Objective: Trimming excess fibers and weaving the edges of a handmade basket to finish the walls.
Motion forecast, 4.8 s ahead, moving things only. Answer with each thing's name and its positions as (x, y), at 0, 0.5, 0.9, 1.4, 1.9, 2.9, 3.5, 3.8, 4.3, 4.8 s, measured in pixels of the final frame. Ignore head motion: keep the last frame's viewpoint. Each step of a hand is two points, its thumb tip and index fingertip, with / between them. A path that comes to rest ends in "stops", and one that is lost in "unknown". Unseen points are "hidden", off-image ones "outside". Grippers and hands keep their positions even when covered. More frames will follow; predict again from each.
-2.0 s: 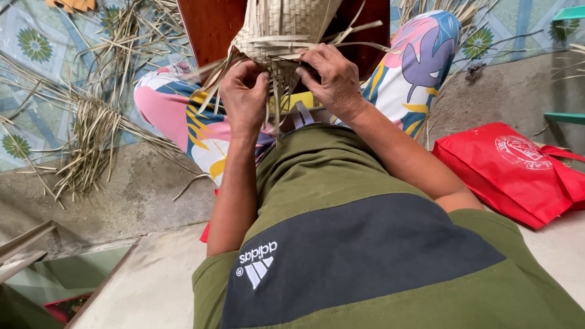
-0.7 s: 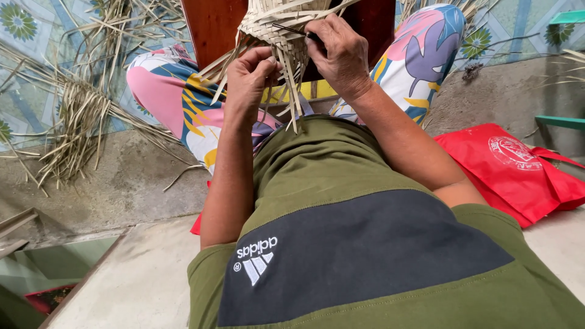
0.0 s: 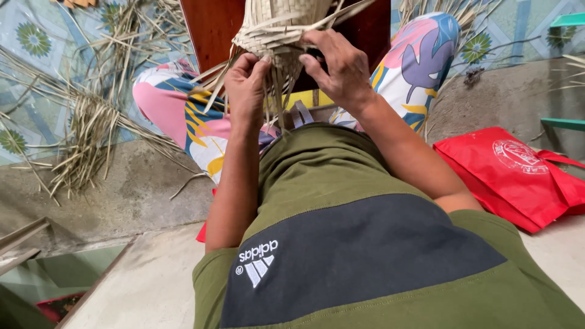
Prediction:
woven straw basket: (282, 27) (307, 25) (313, 21) (319, 24) (322, 19) (302, 22) stops
thin metal weaving tool: (301, 53) (305, 62) (309, 64) (306, 61) hidden hidden (307, 62) stops
left hand: (265, 60)/(263, 68) (267, 56)/(271, 58) (279, 59)/(281, 63) (278, 61)/(281, 59) (279, 69)/(285, 61) (282, 77)/(289, 74) (279, 72)/(279, 61) (279, 84)/(276, 75) (271, 71)/(271, 67) (273, 66)/(266, 64)
right hand: (304, 55)/(307, 37) (324, 69)/(315, 58) (326, 73)/(318, 59) (319, 70)/(312, 59) (325, 63)/(314, 61) (318, 68)/(304, 62) (313, 69)/(303, 58) stops

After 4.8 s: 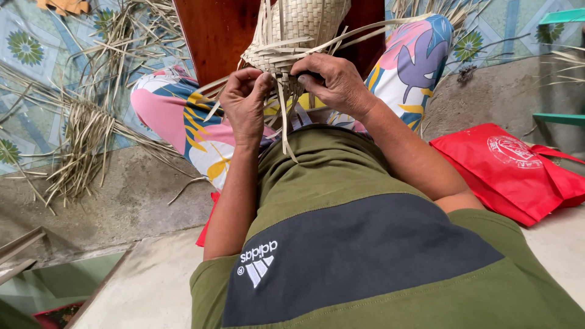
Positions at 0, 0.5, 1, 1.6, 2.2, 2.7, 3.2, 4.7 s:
thin metal weaving tool: (300, 76) (299, 79) (297, 82) (337, 74) (355, 75) hidden hidden hidden
left hand: (266, 77)/(260, 75) (265, 71)/(264, 77) (270, 75)/(269, 78) (264, 74)/(263, 77) (249, 63)/(251, 72) (247, 57)/(255, 72) (263, 68)/(262, 78) (261, 80)/(271, 78)
right hand: (304, 81)/(295, 72) (309, 79)/(292, 72) (319, 90)/(301, 81) (355, 82)/(344, 73) (367, 86)/(355, 69) (318, 73)/(304, 66) (313, 67)/(302, 58) (312, 68)/(301, 64)

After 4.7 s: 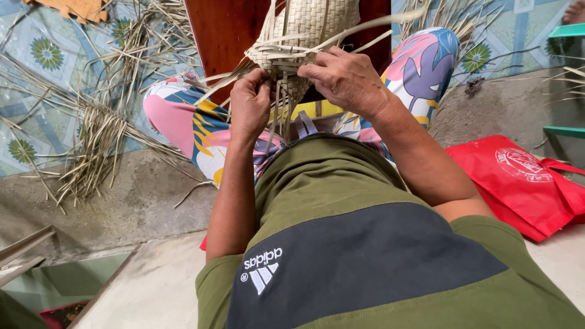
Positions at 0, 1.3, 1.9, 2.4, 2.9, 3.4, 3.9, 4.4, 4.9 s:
woven straw basket: (302, 38) (304, 33) (307, 35) (305, 35) (303, 35) (302, 35) (295, 38) (282, 44) (292, 35)
thin metal weaving tool: hidden hidden hidden (305, 77) (307, 76) (306, 78) (324, 74) (341, 70) (349, 75)
left hand: (266, 85)/(275, 83) (267, 80)/(271, 75) (272, 98)/(270, 93) (269, 86)/(269, 81) (269, 85)/(267, 78) (271, 82)/(265, 76) (264, 75)/(262, 77) (250, 76)/(245, 77) (255, 60)/(254, 87)
right hand: (316, 74)/(305, 70) (309, 77)/(296, 70) (307, 76)/(299, 70) (311, 83)/(301, 74) (311, 84)/(302, 74) (311, 84)/(301, 75) (313, 79)/(301, 74) (360, 75)/(348, 67) (365, 83)/(354, 72)

